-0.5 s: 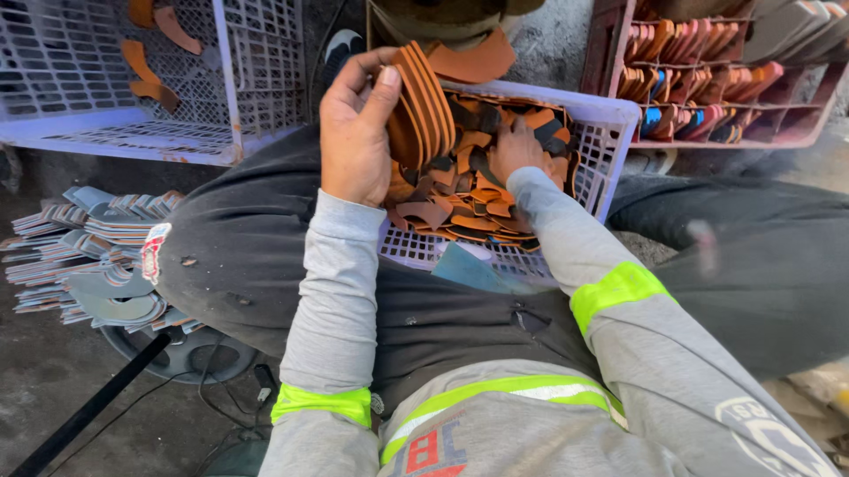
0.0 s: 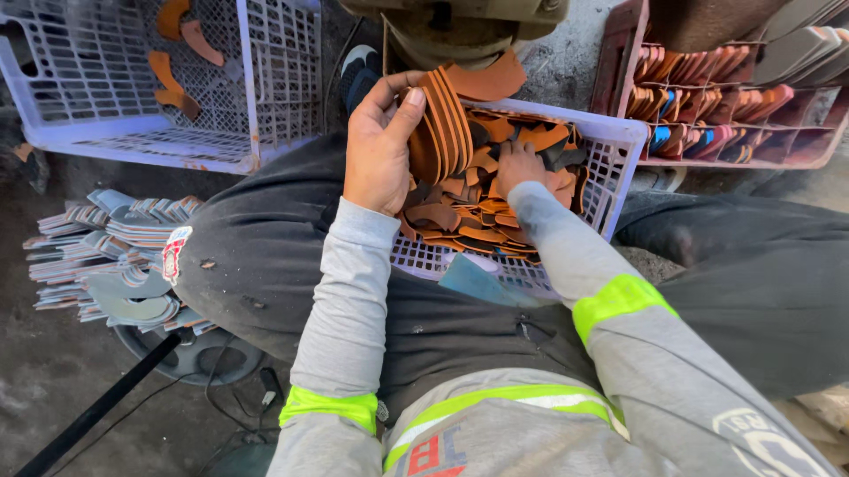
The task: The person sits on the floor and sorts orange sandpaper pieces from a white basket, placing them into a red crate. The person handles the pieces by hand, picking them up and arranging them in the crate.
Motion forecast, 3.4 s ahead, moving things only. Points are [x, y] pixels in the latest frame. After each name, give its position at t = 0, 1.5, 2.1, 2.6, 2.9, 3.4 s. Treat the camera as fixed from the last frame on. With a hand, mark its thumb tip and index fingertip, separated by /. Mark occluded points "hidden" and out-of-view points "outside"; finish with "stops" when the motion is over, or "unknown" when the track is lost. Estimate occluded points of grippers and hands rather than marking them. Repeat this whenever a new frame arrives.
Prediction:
stack of curved orange sandpaper pieces: [440, 126] [481, 147] [509, 168] [511, 162] [511, 166] [501, 168]
curved orange-brown sandpaper piece: hidden [560, 170] [550, 166] [546, 164] [543, 163] [540, 161]
left hand: [418, 95]/[424, 78] [469, 113]/[478, 97] [499, 133]/[509, 125] [494, 127]/[505, 117] [497, 131]/[510, 123] [514, 135]/[512, 117]
right hand: [499, 165]/[501, 134] [551, 182]/[552, 145] [575, 152]/[550, 134] [537, 181]/[532, 142] [531, 189]/[534, 148] [542, 175]/[546, 140]

